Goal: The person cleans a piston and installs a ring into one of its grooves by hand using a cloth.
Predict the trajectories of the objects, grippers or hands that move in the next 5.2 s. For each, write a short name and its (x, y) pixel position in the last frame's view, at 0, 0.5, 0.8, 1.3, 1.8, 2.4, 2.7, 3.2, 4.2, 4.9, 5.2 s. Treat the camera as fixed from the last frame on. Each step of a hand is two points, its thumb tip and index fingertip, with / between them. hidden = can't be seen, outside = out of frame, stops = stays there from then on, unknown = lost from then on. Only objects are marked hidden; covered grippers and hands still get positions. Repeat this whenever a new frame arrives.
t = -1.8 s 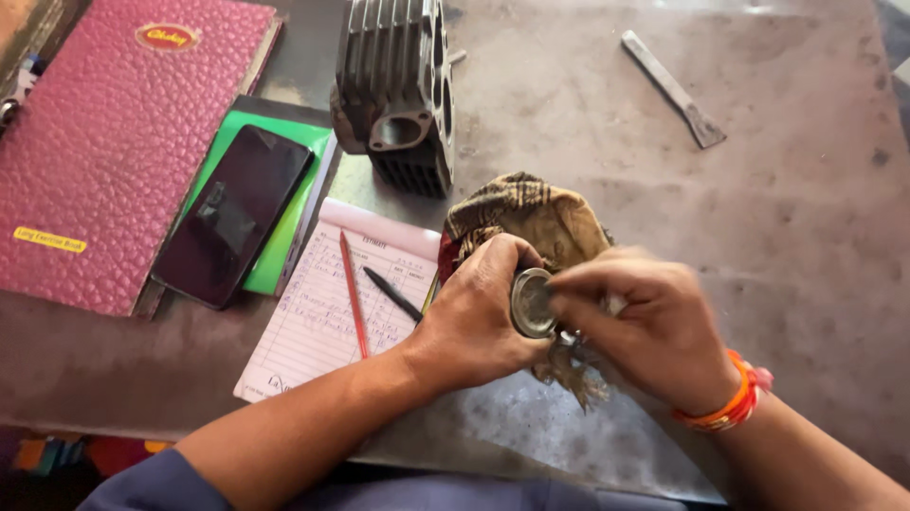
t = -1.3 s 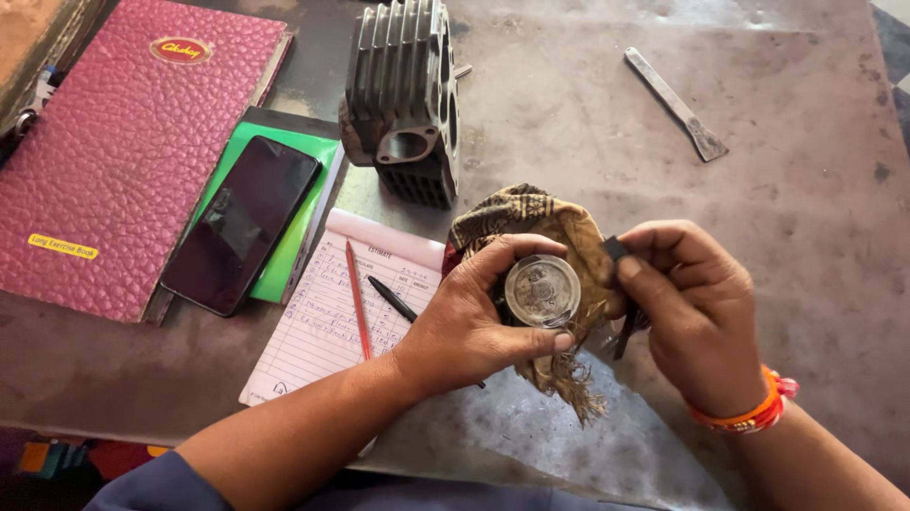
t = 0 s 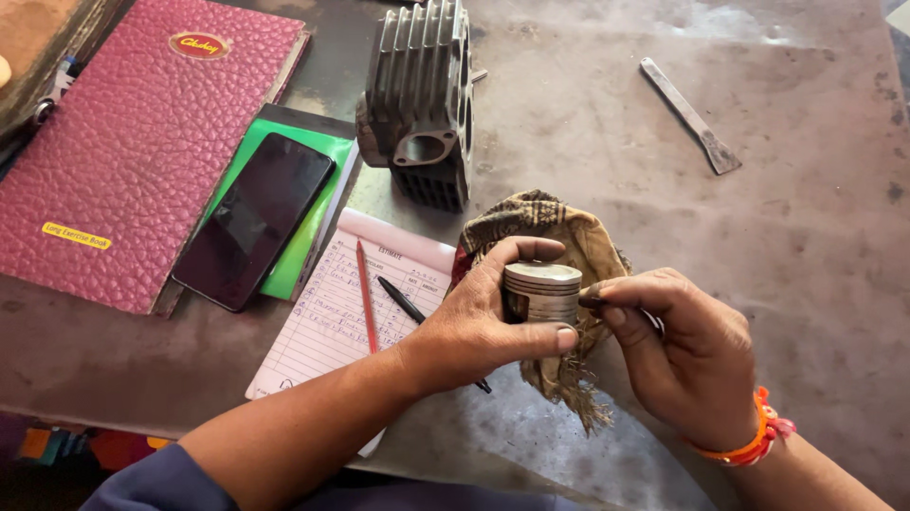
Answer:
small metal piston: (542, 295) (542, 300) (543, 300) (540, 304) (541, 305) (542, 307) (539, 305) (539, 307) (540, 311) (540, 320) (539, 297)
left hand: (570, 343)/(562, 252) (573, 348)/(562, 261) (572, 349)/(566, 269) (573, 352)/(561, 274) (576, 358)/(565, 279) (576, 356)/(561, 284) (571, 354)/(564, 283) (569, 355)/(568, 284) (567, 364)/(558, 288) (563, 358)/(546, 290) (557, 336)/(543, 253)
right hand: (611, 305)/(606, 292) (606, 299)/(607, 291) (604, 297)/(602, 291) (601, 296)/(602, 289) (600, 297)/(603, 293) (600, 300)/(597, 292) (606, 300)/(600, 291) (596, 296)/(599, 290) (589, 310)/(587, 299) (586, 319)/(575, 302) (591, 306)/(590, 294)

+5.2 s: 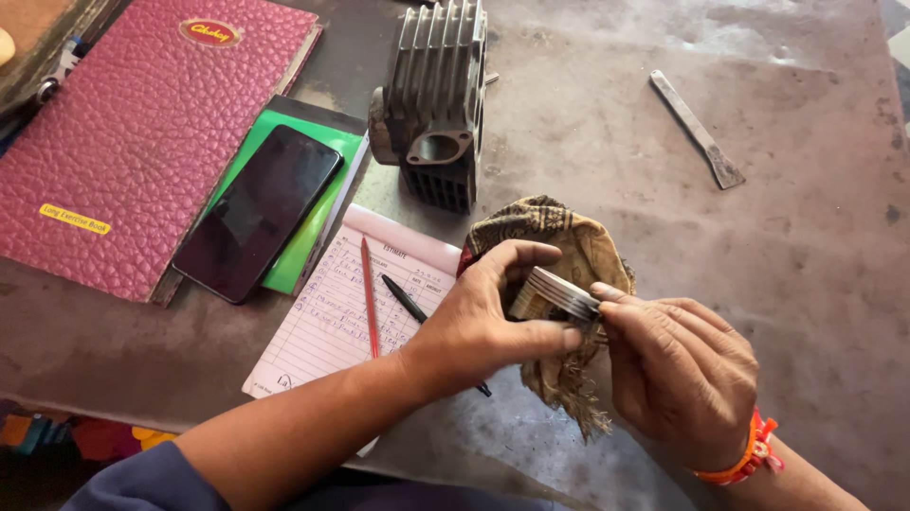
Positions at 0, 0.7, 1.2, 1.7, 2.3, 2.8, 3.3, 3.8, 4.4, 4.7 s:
small metal piston: (555, 299) (545, 303) (544, 308) (542, 303) (544, 310) (543, 306) (544, 311) (546, 319) (540, 303) (544, 305)
left hand: (573, 340)/(560, 256) (569, 347)/(554, 274) (560, 346)/(549, 277) (565, 347)/(566, 280) (570, 350)/(563, 289) (572, 350)/(564, 283) (565, 362)/(568, 279) (569, 370)/(581, 305) (568, 356)/(563, 274) (565, 349)/(554, 260)
right hand: (609, 312)/(611, 300) (603, 326)/(591, 302) (595, 337)/(589, 308) (600, 324)/(594, 304) (598, 334)/(588, 310) (602, 338)/(586, 303) (597, 325)/(595, 306) (597, 335)/(583, 308) (590, 341)/(577, 308) (606, 333)/(596, 309)

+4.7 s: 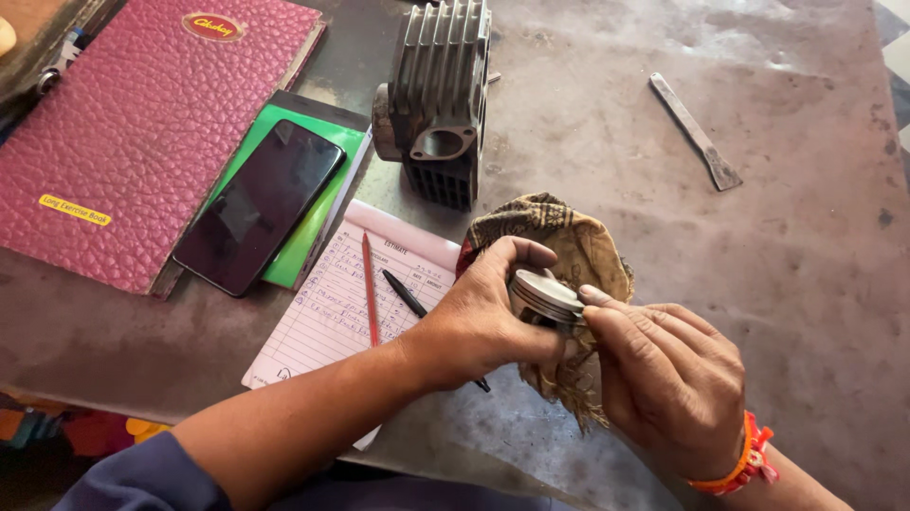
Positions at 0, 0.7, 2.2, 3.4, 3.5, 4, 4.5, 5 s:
small metal piston: (545, 302) (544, 305) (555, 312) (553, 314) (553, 309) (538, 296) (528, 293) (526, 297)
bunch of keys with a small blade: hidden hidden hidden (591, 342) (631, 334) (659, 319) hidden hidden
dirty tan patterned cloth: (557, 247) (557, 247) (557, 247) (557, 247) (557, 247) (557, 247) (561, 273) (575, 281)
left hand: (566, 346)/(555, 258) (569, 350)/(547, 253) (577, 360)/(567, 282) (566, 352)/(543, 271) (570, 342)/(545, 268) (557, 329)/(550, 268) (538, 319)/(536, 266) (531, 321)/(527, 262)
right hand: (607, 330)/(598, 306) (596, 337)/(584, 305) (605, 323)/(594, 299) (606, 315)/(609, 302) (648, 296)/(643, 273) (661, 261)/(642, 247) (645, 282)/(637, 271) (657, 265)/(655, 258)

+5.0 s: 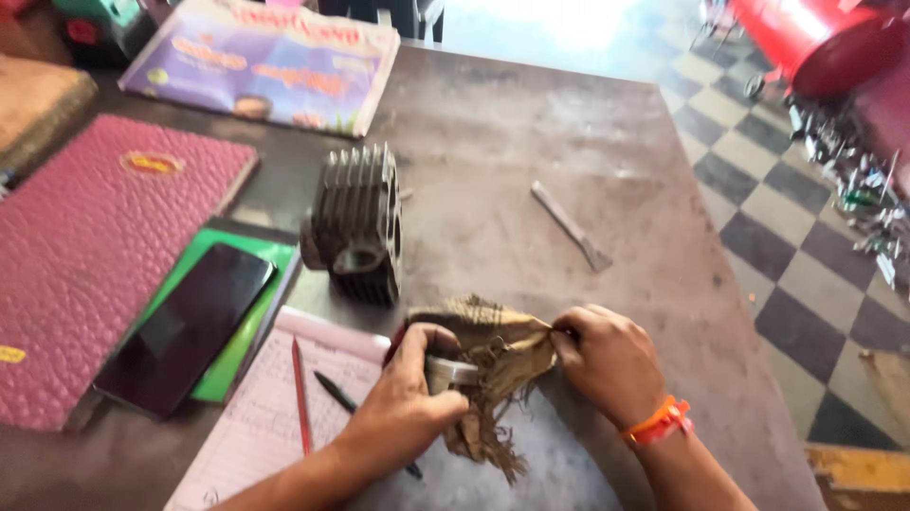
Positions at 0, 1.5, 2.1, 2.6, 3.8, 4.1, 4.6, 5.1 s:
small metal piston: (451, 378) (502, 375) (512, 373) (513, 373) (504, 372) stops
dirty tan patterned cloth: (492, 358) (476, 323) stops
left hand: (456, 400)/(449, 346) (490, 412)/(493, 335) (498, 408)/(494, 346) (501, 410)/(494, 350) (497, 414)/(487, 345) (493, 412)/(480, 342) (492, 412)/(484, 341) (496, 411)/(490, 337)
right hand: (556, 336)/(555, 330) (512, 412)/(518, 338) (526, 398)/(527, 330) (532, 391)/(527, 326) (521, 400)/(523, 325) (525, 403)/(519, 328) (521, 403)/(520, 331) (522, 394)/(526, 325)

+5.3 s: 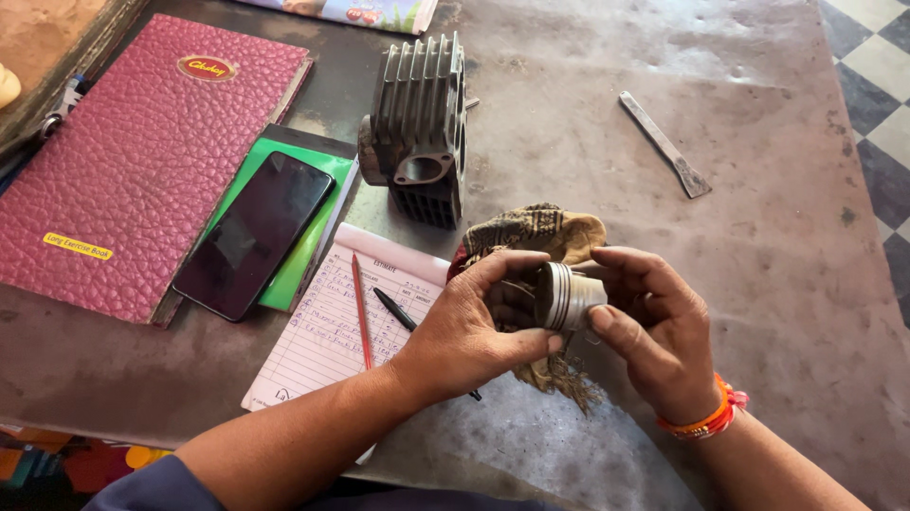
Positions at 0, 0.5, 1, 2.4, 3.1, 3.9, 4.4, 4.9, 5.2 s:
left hand: (558, 348)/(554, 267) (566, 354)/(559, 284) (569, 360)/(565, 285) (564, 344)/(556, 294) stops
right hand: (597, 313)/(599, 253) (621, 293)/(593, 258) (626, 279)/(584, 275) (609, 320)/(585, 271) (619, 311)/(583, 276) (628, 293)/(575, 292) (609, 319)/(582, 274) (619, 308)/(582, 279) (619, 314)/(582, 275)

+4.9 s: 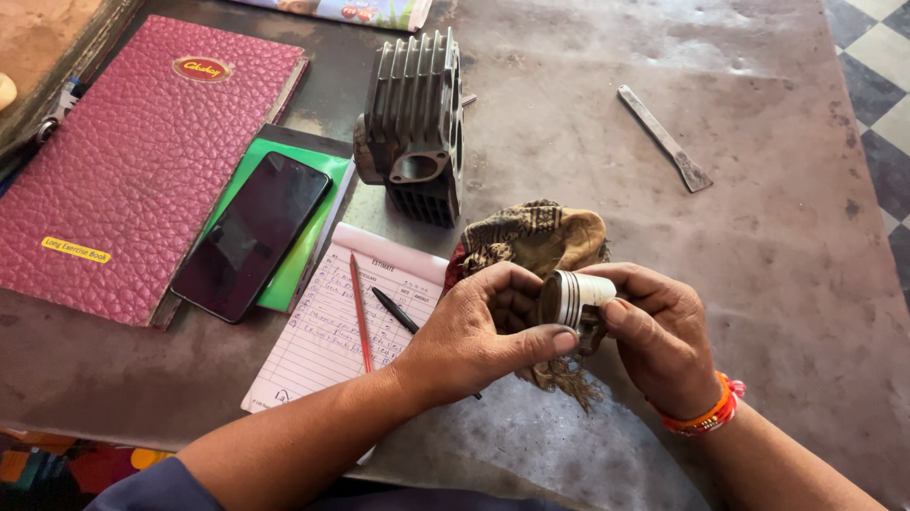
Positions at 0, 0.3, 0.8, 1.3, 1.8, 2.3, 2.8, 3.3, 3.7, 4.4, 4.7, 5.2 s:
small metal piston: (577, 304) (575, 299) (576, 299) (576, 301) (587, 293) (657, 201) (661, 187) (546, 160) stops
bunch of keys with a small blade: hidden hidden hidden hidden hidden (614, 313) (614, 313) (614, 313) (614, 313) (614, 313) (614, 313) (682, 295)
dirty tan patterned cloth: (539, 250) (539, 250) (539, 250) (539, 250) (539, 250) (539, 250) (539, 250) (539, 250) (539, 250) (530, 317) (526, 346) (520, 394)
black pen: (398, 312) (398, 312) (398, 312) (398, 312) (398, 312) (398, 312) (398, 312) (398, 312) (398, 312) (418, 355) (429, 370) (337, 275)
left hand: (566, 342)/(555, 301) (563, 337)/(552, 298) (564, 343)/(553, 296) (565, 350)/(551, 290) (560, 349)/(547, 267) (528, 310)/(519, 233) (477, 263)/(503, 218) (393, 205)/(499, 198) (434, 297)/(431, 222) (425, 339)/(424, 307) (437, 333)/(435, 299) (643, 288)/(656, 277)
right hand: (615, 305)/(579, 276) (616, 311)/(579, 273) (613, 312)/(578, 272) (607, 318)/(578, 270) (612, 300)/(598, 255) (655, 221)/(678, 184) (651, 213)/(710, 151) (607, 277)/(613, 249) (648, 271)/(666, 249) unknown

